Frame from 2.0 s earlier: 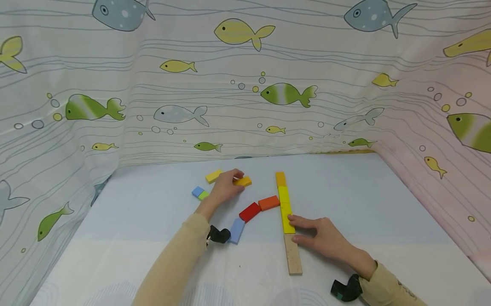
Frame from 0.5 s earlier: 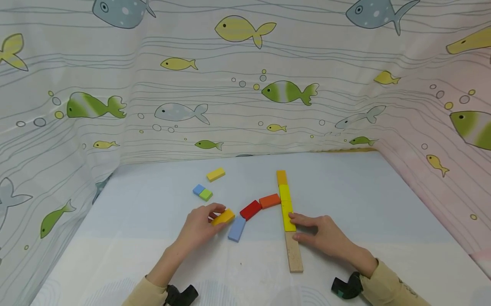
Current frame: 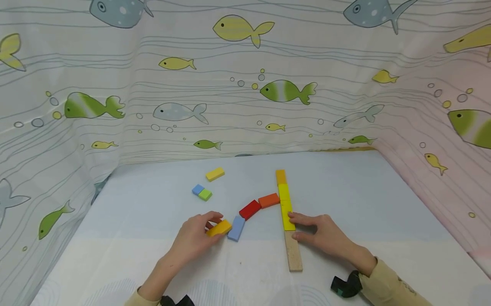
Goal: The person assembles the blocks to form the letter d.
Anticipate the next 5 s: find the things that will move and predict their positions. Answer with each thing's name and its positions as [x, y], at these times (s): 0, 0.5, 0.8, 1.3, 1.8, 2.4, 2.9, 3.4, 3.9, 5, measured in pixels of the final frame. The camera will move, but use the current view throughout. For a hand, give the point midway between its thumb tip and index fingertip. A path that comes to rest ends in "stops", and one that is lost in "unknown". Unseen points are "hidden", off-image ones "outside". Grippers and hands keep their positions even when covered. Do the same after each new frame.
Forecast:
orange-yellow rectangular block: [219, 229] [218, 240] [223, 247] [222, 250] [224, 250] [228, 252] [234, 255] stops
left hand: [219, 229] [217, 240] [221, 244] [216, 249] [218, 252] [218, 253] [221, 255] stops

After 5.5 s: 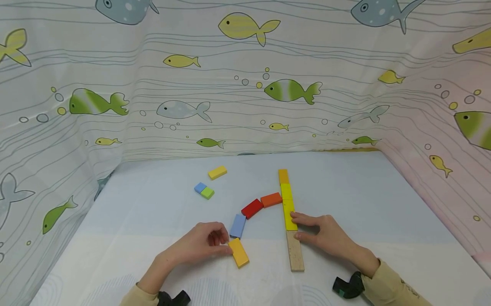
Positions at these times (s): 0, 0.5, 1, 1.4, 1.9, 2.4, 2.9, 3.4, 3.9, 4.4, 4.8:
pale yellow rectangular block: [218, 173] [218, 173] [218, 173] [218, 173] [218, 173] [218, 172] [218, 172] [218, 172] [219, 176] [220, 178] [227, 184]
left hand: [224, 249] [221, 225] [215, 190] [213, 177] [210, 171] [207, 172] [207, 173] [207, 174] [209, 177] [210, 180] [216, 187]

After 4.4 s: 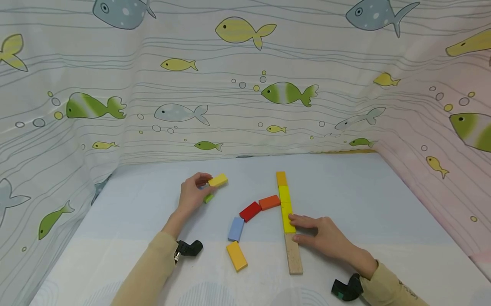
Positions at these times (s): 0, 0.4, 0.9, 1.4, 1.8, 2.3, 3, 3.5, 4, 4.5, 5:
pale yellow rectangular block: [218, 181] [225, 187] [235, 204] [243, 218] [247, 226] [253, 239] [256, 250] [259, 260] [261, 269] stops
left hand: [208, 183] [214, 190] [225, 206] [232, 219] [236, 228] [243, 238] [246, 249] [250, 259] [251, 266] stops

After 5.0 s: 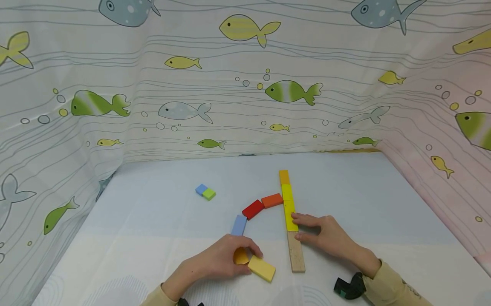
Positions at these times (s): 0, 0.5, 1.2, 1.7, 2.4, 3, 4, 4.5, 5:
left hand: [252, 267] [252, 268] [251, 267] [250, 266] [251, 267] [234, 227] [199, 192] [198, 191] [194, 193]

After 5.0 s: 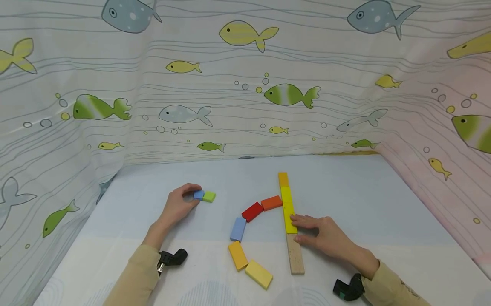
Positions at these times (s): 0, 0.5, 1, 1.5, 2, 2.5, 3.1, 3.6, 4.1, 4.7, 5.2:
small blue square block: [199, 196] [195, 198] [197, 201] [214, 208] [229, 220] [239, 228] [257, 244] [275, 264] [281, 279] [281, 282] [280, 283]
left hand: [194, 195] [189, 198] [194, 202] [209, 210] [225, 222] [236, 229] [253, 246] [272, 267] [280, 282] stops

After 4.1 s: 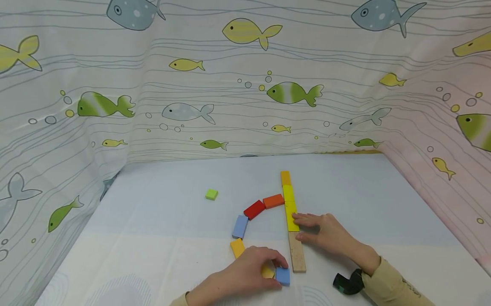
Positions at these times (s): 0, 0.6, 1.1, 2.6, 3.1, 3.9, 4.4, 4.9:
small green square block: [212, 195] [212, 195] [212, 195] [212, 195] [212, 194] [211, 196] [212, 202] [213, 208]
left hand: [282, 279] [282, 282] [281, 282] [216, 195] [209, 193] [209, 196] [209, 203] [211, 209]

